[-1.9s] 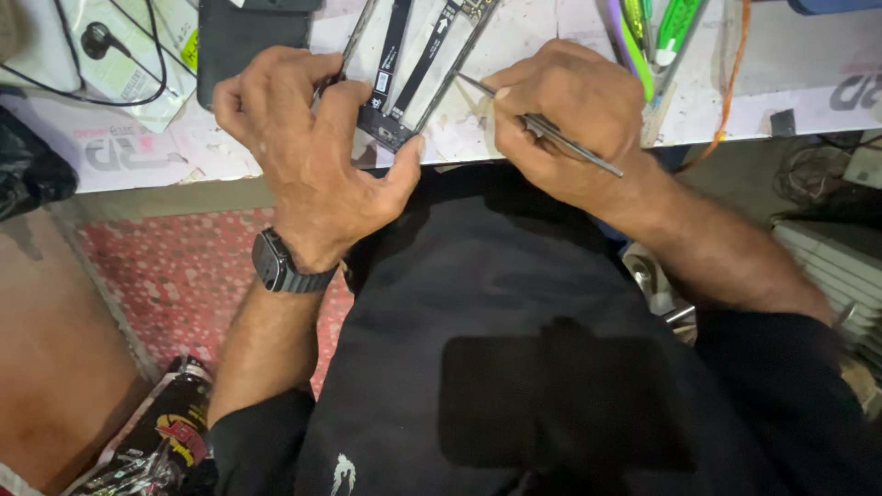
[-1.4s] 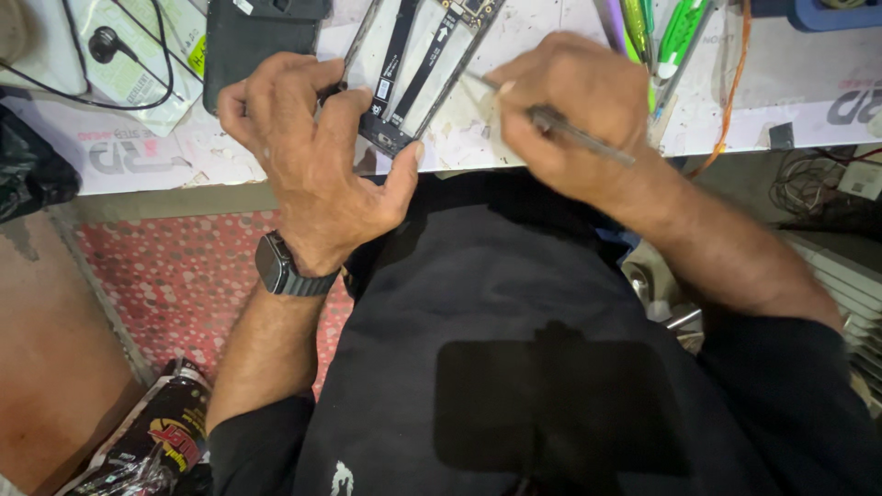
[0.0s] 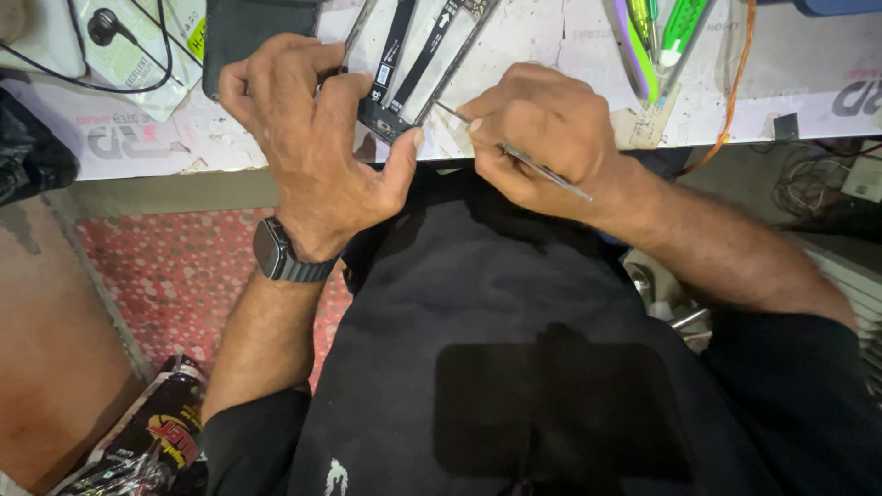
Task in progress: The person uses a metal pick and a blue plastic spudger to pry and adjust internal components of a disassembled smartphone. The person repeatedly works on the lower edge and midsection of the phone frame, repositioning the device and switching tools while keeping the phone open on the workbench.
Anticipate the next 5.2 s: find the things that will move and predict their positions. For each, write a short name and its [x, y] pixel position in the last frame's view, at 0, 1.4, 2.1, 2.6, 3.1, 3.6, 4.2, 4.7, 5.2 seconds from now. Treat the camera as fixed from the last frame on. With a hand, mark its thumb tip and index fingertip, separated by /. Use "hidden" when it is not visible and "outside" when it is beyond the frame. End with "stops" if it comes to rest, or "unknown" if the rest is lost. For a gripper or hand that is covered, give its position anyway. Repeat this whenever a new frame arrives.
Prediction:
disassembled smartphone frame: [425, 33] [425, 33] [427, 29] [425, 30] [424, 34] [423, 35] [431, 18] [428, 13] [427, 7]
metal tweezers: [514, 153] [544, 106] [556, 36] [548, 49] [536, 69] [543, 60] [509, 115] [523, 108] [556, 62]
left hand: [417, 134]/[367, 89] [421, 134]/[370, 85] [418, 133]/[369, 84] [416, 133]/[371, 79] [422, 132]/[369, 82] [419, 134]/[365, 88] [421, 117]/[381, 72] [421, 113]/[379, 63] [419, 102]/[357, 34]
right hand: [478, 135]/[491, 134] [500, 97]/[511, 90] [495, 57]/[489, 58] [487, 76]/[491, 79] [484, 80]/[484, 80] [498, 90]/[501, 90] [487, 123]/[488, 103] [494, 110]/[500, 92] [513, 71]/[521, 52]

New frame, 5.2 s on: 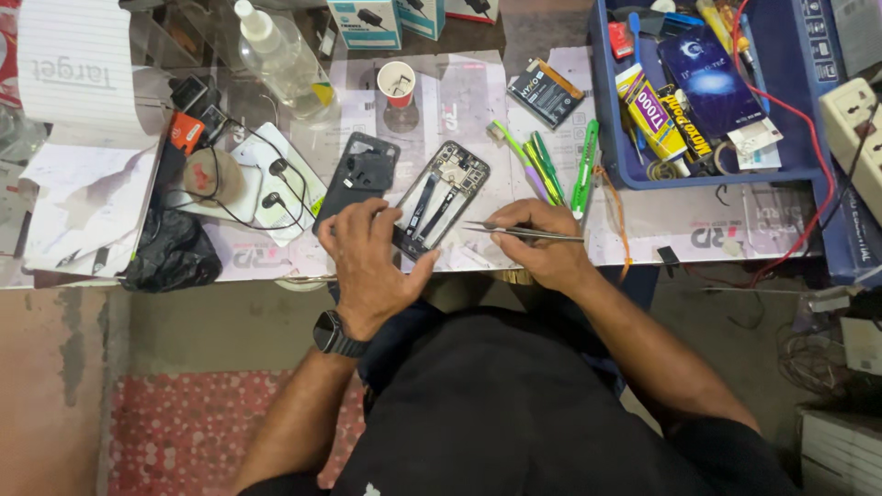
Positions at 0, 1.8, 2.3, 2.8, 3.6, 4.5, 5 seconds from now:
disassembled smartphone frame: [441, 200] [422, 251] [429, 223] [433, 203] [447, 187] [446, 176] [455, 192]
metal tweezers: [524, 231] hidden [555, 203] [568, 201] [530, 203] [533, 182] [527, 209]
left hand: [434, 253]/[399, 212] [513, 271]/[461, 257] unknown

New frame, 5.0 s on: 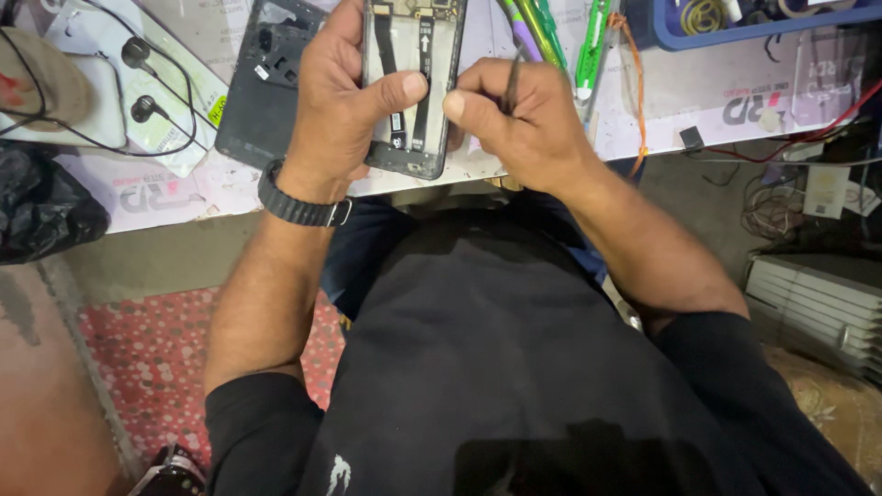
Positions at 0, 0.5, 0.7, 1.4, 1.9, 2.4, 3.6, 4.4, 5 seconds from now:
disassembled smartphone frame: [413, 69] [420, 75] [429, 81] [427, 71] [424, 51] [423, 47] [430, 65] [446, 91] [432, 79]
metal tweezers: [513, 85] [596, 115] [574, 151] [523, 160] [528, 117] [537, 147] [508, 185] [522, 178] [557, 144]
left hand: [424, 84]/[411, 6] [423, 90]/outside [428, 101]/[447, 11] [430, 98]/[445, 12] [436, 76]/outside [446, 75]/outside [443, 60]/[444, 39] [459, 83]/[440, 92] [447, 69]/[434, 72]
right hand: [453, 103]/[458, 121] [557, 114]/[536, 100] [494, 148]/[499, 125] [459, 146]/[465, 135] [468, 113]/[471, 95] [464, 122]/[473, 108] [451, 152]/[457, 144] [465, 151]/[476, 147] [495, 146]/[492, 129]

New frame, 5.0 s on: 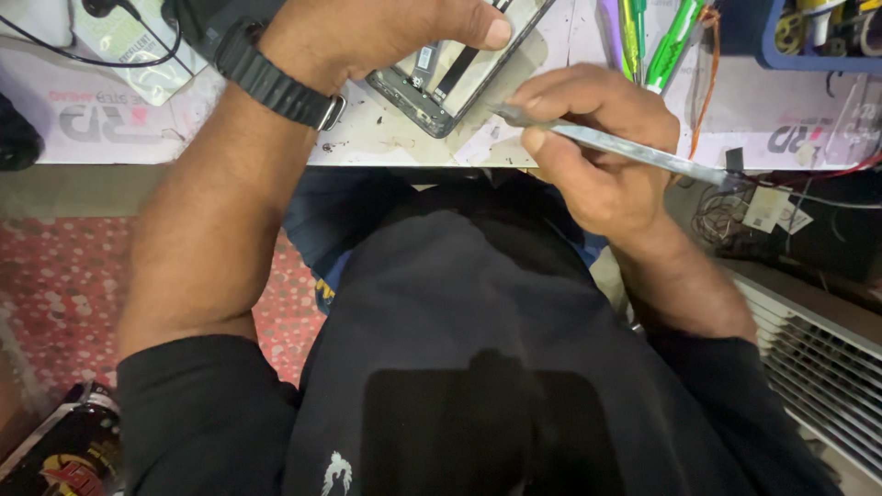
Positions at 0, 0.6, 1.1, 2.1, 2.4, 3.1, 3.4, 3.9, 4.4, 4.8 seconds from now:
metal tweezers: [609, 143] [620, 93] [590, 134] [583, 121] [606, 84] [559, 49] [571, 80] [572, 74] [577, 79] [565, 86]
left hand: [499, 27]/[478, 26] [499, 24]/[483, 14] [502, 16]/[483, 18] [502, 34]/[471, 30] [504, 20]/[483, 23] [442, 77]/[421, 29] [438, 124]/[412, 22] [438, 135]/[409, 62] [446, 128]/[409, 64] [439, 134]/[408, 67]
right hand: [538, 130]/[541, 111] [553, 118]/[555, 93] [515, 125]/[531, 113] [511, 109]/[528, 99] [521, 87]/[536, 77] [502, 65]/[506, 72] [495, 86]/[513, 92] [497, 88]/[516, 99] [500, 88]/[519, 93] [491, 95]/[510, 95]

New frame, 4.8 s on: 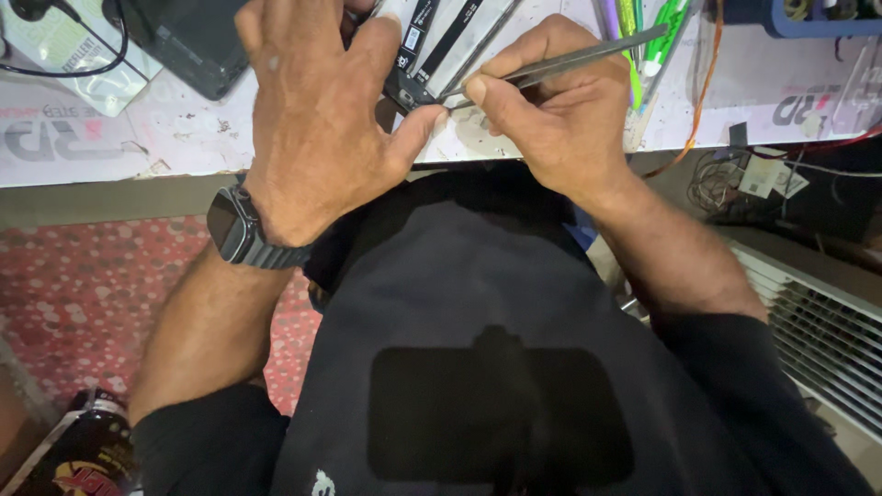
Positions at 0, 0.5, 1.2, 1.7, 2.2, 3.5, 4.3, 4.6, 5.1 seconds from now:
metal tweezers: [557, 65] [562, 73] [601, 42] [568, 60] [606, 14] [580, 43] [609, 17] [632, 29] [573, 117]
right hand: [478, 79]/[498, 78] [478, 86]/[498, 87] [511, 45]/[521, 45] [491, 72]/[506, 67] [529, 20]/[533, 23] [509, 45]/[526, 44] [524, 23]/[539, 18] [544, 27]/[556, 18] [521, 94]/[540, 89]

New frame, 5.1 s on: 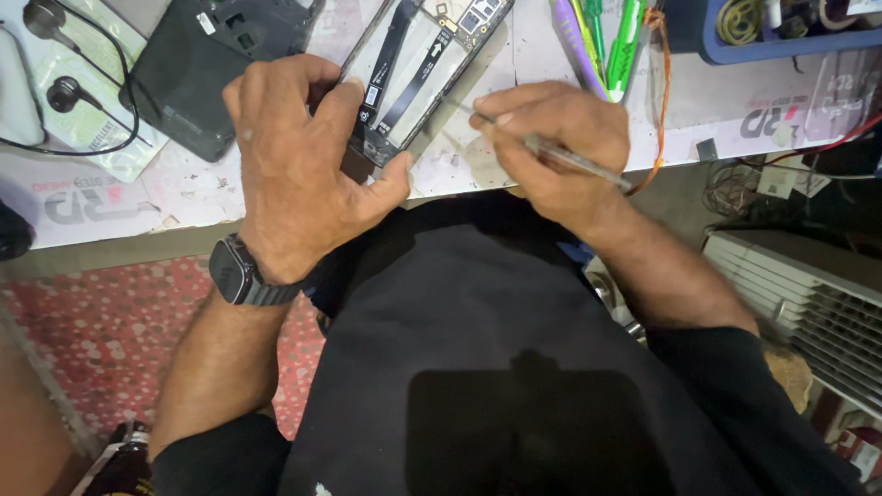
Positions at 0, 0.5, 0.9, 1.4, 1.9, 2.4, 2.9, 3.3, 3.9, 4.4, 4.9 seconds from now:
disassembled smartphone frame: [419, 74] [417, 73] [420, 66] [415, 62] [412, 60] [417, 57] stops
metal tweezers: [544, 146] [534, 138] [560, 119] [560, 109] [540, 120] [518, 147] [523, 142] [530, 134] [532, 117] [525, 140] [541, 124]
right hand: [495, 128]/[509, 123] [489, 129]/[510, 125] [497, 102]/[523, 96] [504, 92]/[528, 92] [487, 104]/[515, 97] [470, 131]/[493, 124] [479, 133]/[503, 130] [482, 122]/[502, 117] [482, 122]/[483, 114] [481, 124]/[486, 119] [493, 105]/[490, 103]

